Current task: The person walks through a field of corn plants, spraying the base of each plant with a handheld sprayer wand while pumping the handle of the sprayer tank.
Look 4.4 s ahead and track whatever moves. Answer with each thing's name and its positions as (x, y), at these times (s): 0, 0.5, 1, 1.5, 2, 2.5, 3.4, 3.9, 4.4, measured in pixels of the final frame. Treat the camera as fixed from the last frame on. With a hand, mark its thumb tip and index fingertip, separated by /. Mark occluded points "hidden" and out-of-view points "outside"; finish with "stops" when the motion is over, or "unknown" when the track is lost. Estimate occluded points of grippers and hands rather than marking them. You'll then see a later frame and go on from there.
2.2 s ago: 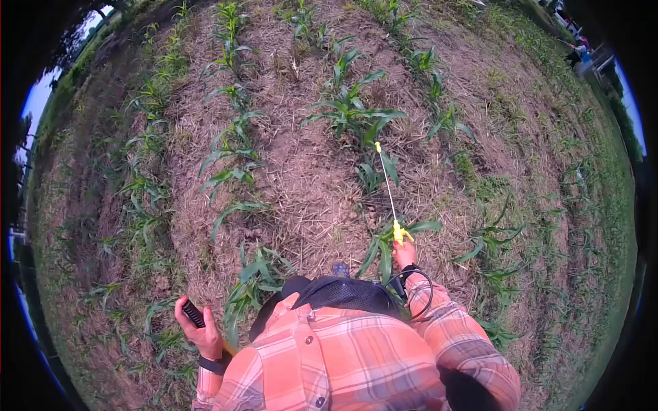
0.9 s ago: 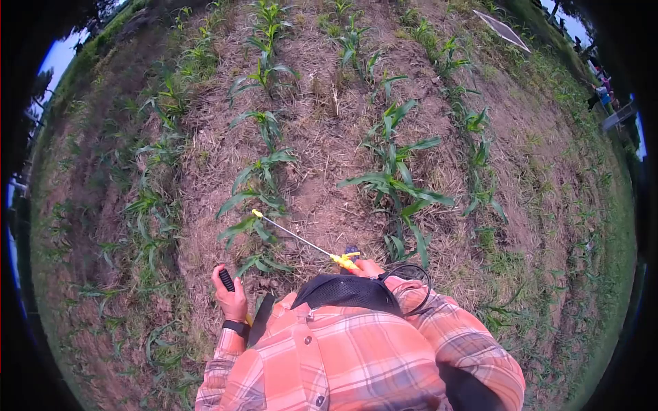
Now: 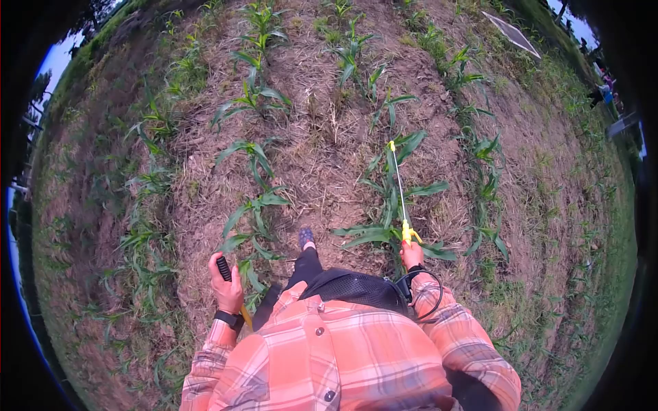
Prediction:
yellow and metal sprayer wand: (402, 199) (310, 172) (283, 146) (353, 90) (382, 64) (320, 53) (334, 31) (369, 9) (340, 7)
pump lever with black grip: (224, 269) (206, 197) (199, 152) (233, 80) (240, 55) (228, 33) outside outside outside
left hand: (234, 268)/(221, 254) (214, 198)/(206, 184) (208, 153)/(199, 142) (239, 83)/(232, 72) (246, 57)/(240, 49) (233, 34)/(228, 29) outside outside outside
right hand: (403, 242)/(403, 248) (337, 209)/(343, 213) (321, 169)/(326, 173) (368, 120)/(371, 125) (383, 89)/(384, 94) (339, 68)/(341, 73) (351, 42)/(355, 46) (370, 22)/(371, 26) (344, 17)/(345, 20)

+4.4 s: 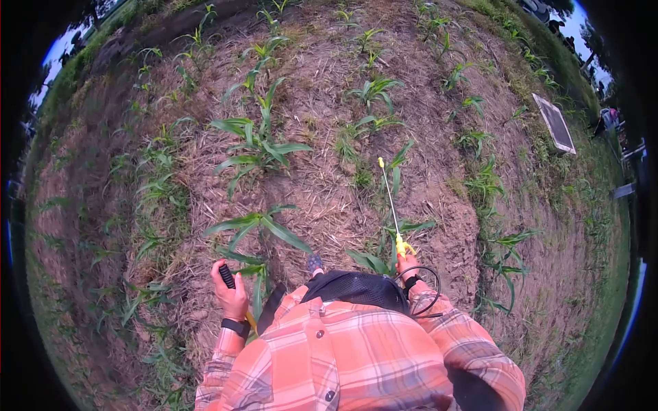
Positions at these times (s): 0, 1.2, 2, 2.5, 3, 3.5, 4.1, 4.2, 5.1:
yellow and metal sprayer wand: (394, 212) (396, 131) (392, 92) (319, 73) (355, 52) (397, 40) (347, 25) (327, 23) (307, 10)
pump lever with black grip: (227, 276) (271, 123) (263, 78) (260, 60) (283, 25) (288, 17) (264, 11) (255, 10) (251, 9)
left hand: (237, 276)/(223, 263) (279, 125)/(272, 109) (269, 81)/(263, 70) (266, 63)/(261, 54) (288, 29)/(283, 21) (293, 20)/(287, 13) (268, 13)/(263, 8) (259, 12)/(254, 8) (254, 10)/(249, 8)
right hand: (398, 255)/(398, 261) (408, 171)/(408, 175) (394, 119)/(394, 124) (347, 91)/(351, 96) (374, 72)/(375, 77) (398, 57)/(398, 61) (355, 38)/(355, 41) (338, 33)/(339, 37) (320, 15)/(322, 19)

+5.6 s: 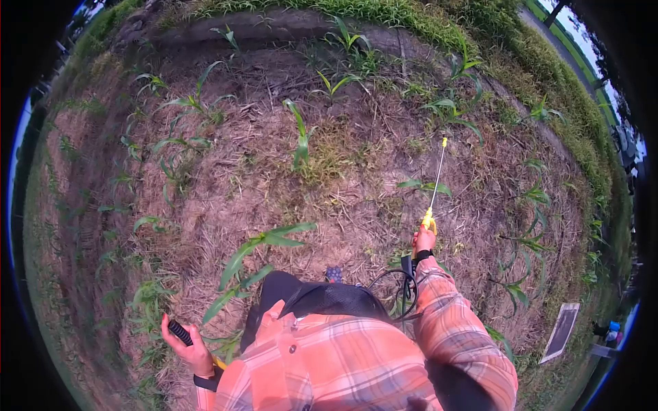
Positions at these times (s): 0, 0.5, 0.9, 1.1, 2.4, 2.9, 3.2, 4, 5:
yellow and metal sprayer wand: (435, 190) (317, 166) (217, 207) (214, 203) (205, 128) (185, 217) (170, 190) (187, 68) (116, 180)
pump lever with black grip: (180, 333) (189, 260) (140, 290) (157, 258) (150, 237) (134, 259) (133, 223) (104, 192) (93, 220)
left hand: (193, 326)/(169, 314) (195, 258)/(182, 247) (148, 281)/(133, 276) (163, 257)/(149, 251) (152, 230)/(141, 239) (136, 248)/(128, 263) (134, 217)/(126, 227) (108, 187)/(100, 195) (96, 215)/(90, 222)
right hand: (422, 224)/(419, 230) (336, 205)/(338, 211) (265, 207)/(272, 206) (261, 197)/(267, 196) (232, 122)/(236, 124) (200, 167)/(205, 169) (192, 150)/(195, 152) (198, 79)/(202, 82) (132, 153)/(136, 152)

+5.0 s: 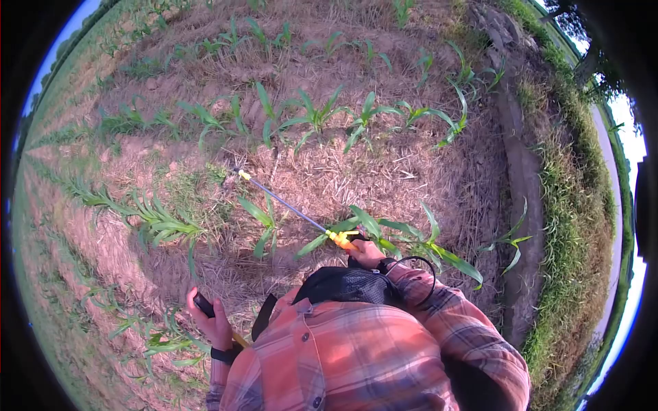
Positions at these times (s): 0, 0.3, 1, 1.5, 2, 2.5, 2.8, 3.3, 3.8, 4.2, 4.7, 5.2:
yellow and metal sprayer wand: (298, 212) (356, 163) (478, 138) (352, 86) (266, 115) (344, 61) (397, 42) (370, 39) (256, 74) (235, 92) (257, 30) (282, 4)
pump lever with black grip: (205, 305) (238, 235) (266, 159) (233, 139) (218, 122) (265, 80) (268, 55) (253, 73) (216, 86) (207, 96) (204, 53) (195, 35)
left hand: (215, 303)/(196, 291) (248, 232)/(233, 219) (280, 157)/(265, 138) (242, 137)/(227, 131) (227, 118)/(211, 115) (273, 79)/(258, 75) (275, 56)/(260, 50) (261, 72)/(249, 68) (222, 84)/(209, 84) (212, 94)/(199, 95) (209, 52)/(198, 53) (200, 35)/(189, 34)
right hand: (348, 250)/(351, 249) (383, 208)/(383, 211) (469, 163)/(465, 170) (374, 117)/(376, 123) (325, 112)/(327, 114) (376, 85)/(379, 88) (406, 68)/(405, 73) (382, 62)/(383, 67) (302, 65)/(307, 67) (278, 72)/(281, 73) (286, 33)/(289, 35) (296, 15)/(299, 18)

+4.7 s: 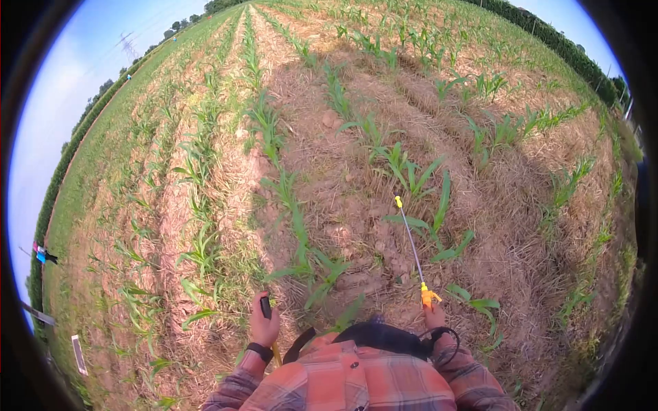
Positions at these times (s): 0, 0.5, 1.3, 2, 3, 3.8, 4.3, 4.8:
yellow and metal sprayer wand: (415, 255) (481, 237) (305, 199) (356, 136) (322, 101) (289, 96) (354, 67) (350, 60)
pump lever with black grip: (266, 307) (275, 274) (224, 212) (265, 141) (247, 112) (247, 84) (270, 63) (271, 56)
left hand: (275, 310)/(264, 296) (285, 275)/(274, 258) (234, 211)/(222, 202) (270, 142)/(264, 134) (252, 113)/(247, 109) (251, 86)/(247, 81) (273, 64)/(270, 60) (273, 57)/(270, 54)
right hand: (425, 306)/(426, 309) (471, 279)/(468, 286) (352, 217)/(356, 217) (374, 161)/(376, 165) (336, 114)/(338, 117) (312, 99)/(315, 101) (357, 78)/(357, 81) (352, 69)/(351, 71)

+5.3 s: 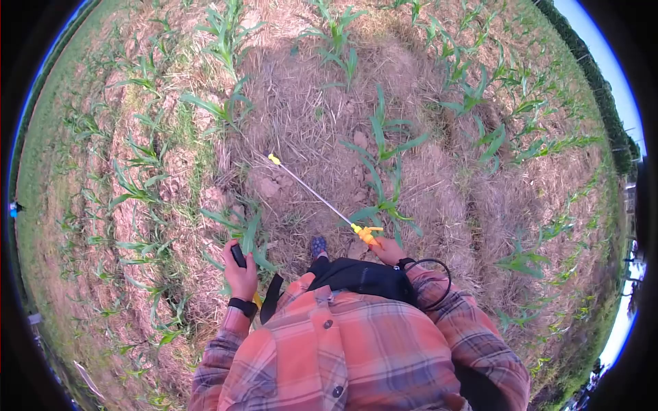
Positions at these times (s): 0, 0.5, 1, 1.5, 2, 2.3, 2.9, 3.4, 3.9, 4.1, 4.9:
yellow and metal sprayer wand: (324, 201) (276, 215) (300, 141) (398, 88) (436, 76) (366, 48) (260, 36) (279, 19) outside outside outside
pump lever with black grip: (239, 256) (208, 247) (214, 166) (245, 90) (255, 52) (230, 48) (206, 28) outside outside outside outside
left hand: (249, 254)/(236, 242) (220, 244)/(205, 234) (225, 164)/(211, 152) (255, 92)/(244, 80) (262, 54)/(255, 42) (238, 50)/(231, 42) (214, 28)/(207, 24) (224, 1)/outside outside outside outside
right hand: (371, 247)/(373, 245) (342, 226)/(345, 224) (352, 168)/(354, 167) (408, 128)/(407, 133) (429, 106)/(425, 111) (375, 76)/(374, 81) (303, 39)/(306, 42) (313, 28)/(315, 32) (353, 13)/(353, 17) (367, 8)/(365, 12) outside

